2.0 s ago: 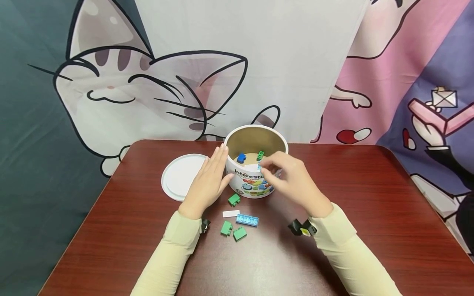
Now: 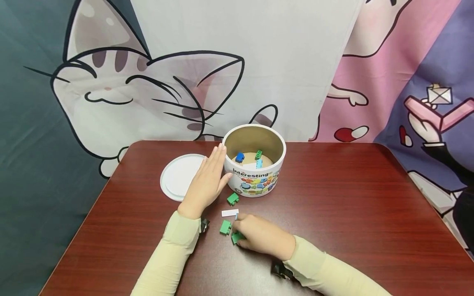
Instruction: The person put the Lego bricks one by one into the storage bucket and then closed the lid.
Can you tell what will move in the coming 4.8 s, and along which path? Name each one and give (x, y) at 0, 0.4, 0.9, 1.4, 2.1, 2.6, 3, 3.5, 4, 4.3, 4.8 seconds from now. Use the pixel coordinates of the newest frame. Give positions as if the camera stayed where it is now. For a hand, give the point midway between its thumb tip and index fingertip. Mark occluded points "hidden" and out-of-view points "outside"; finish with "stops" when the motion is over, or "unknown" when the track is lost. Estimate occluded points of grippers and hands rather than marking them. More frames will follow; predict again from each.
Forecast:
green Lego brick: (236, 237) (239, 234) (242, 216) (248, 192) (256, 157) (253, 146) (249, 162) stops
right hand: (236, 241) (238, 238) (239, 220) (246, 197) (256, 160) (252, 148) (252, 141) (257, 139) (255, 170) (252, 192) (242, 214)

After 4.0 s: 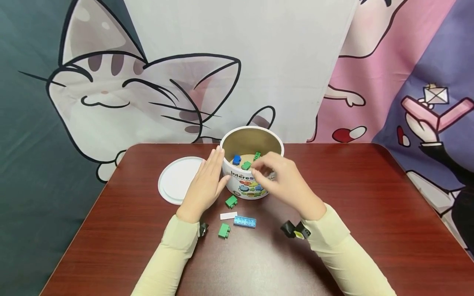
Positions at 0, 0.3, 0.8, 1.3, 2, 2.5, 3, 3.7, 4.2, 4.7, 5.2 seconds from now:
long light blue Lego brick: (245, 221) (245, 221) (245, 221) (243, 221) (244, 216) (250, 202) (254, 183) (249, 149) (253, 165) stops
right hand: (252, 172) (249, 194) (241, 216) (241, 222) (242, 219) (246, 205) (252, 183) (248, 147) (251, 140) (261, 140) (249, 177)

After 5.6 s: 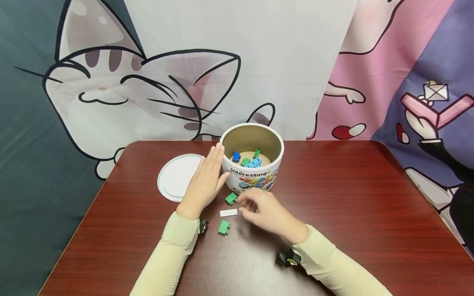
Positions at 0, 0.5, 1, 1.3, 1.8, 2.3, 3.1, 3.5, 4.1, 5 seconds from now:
green Lego brick: (224, 227) (224, 227) (224, 226) (224, 226) (233, 216) (238, 201) (248, 162) (245, 147) (246, 144) (246, 153)
right hand: (238, 208) (228, 232) (228, 230) (228, 230) (236, 220) (242, 206) (251, 167) (247, 151) (249, 147) (251, 148)

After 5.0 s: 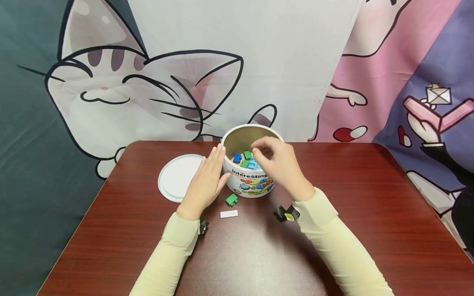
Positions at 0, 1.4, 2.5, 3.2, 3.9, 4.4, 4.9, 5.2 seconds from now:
flat white Lego piece: (229, 214) (230, 214) (233, 212) (240, 200) (252, 164) (250, 148) (258, 152) (254, 155)
right hand: (252, 149) (237, 215) (239, 213) (248, 202) (262, 166) (257, 150) (258, 144) (260, 142)

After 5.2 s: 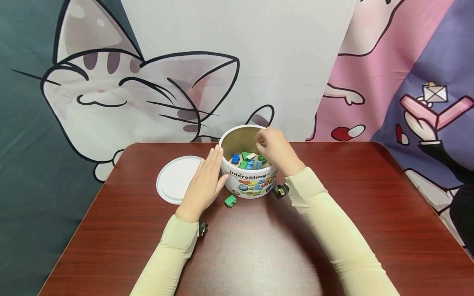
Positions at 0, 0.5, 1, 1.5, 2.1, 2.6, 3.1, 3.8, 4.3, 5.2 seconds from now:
green Lego brick: (230, 201) (230, 201) (230, 201) (230, 201) (230, 201) (232, 206) (234, 207) (244, 191) (252, 156) hidden
right hand: (257, 143) (259, 154) (248, 190) (235, 204) (229, 202) (233, 208) (233, 212) (245, 195) (252, 159) (255, 147)

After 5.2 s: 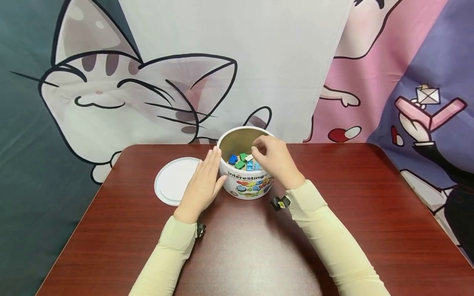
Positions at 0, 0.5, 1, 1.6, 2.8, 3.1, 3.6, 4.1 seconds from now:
round white bucket lid: (180, 182) (180, 182) (180, 182) (183, 181) (184, 177) (185, 178) (207, 163) (237, 152)
right hand: (253, 148) (254, 156) (227, 190) (207, 193) (208, 193) (210, 195) (236, 171) (269, 147)

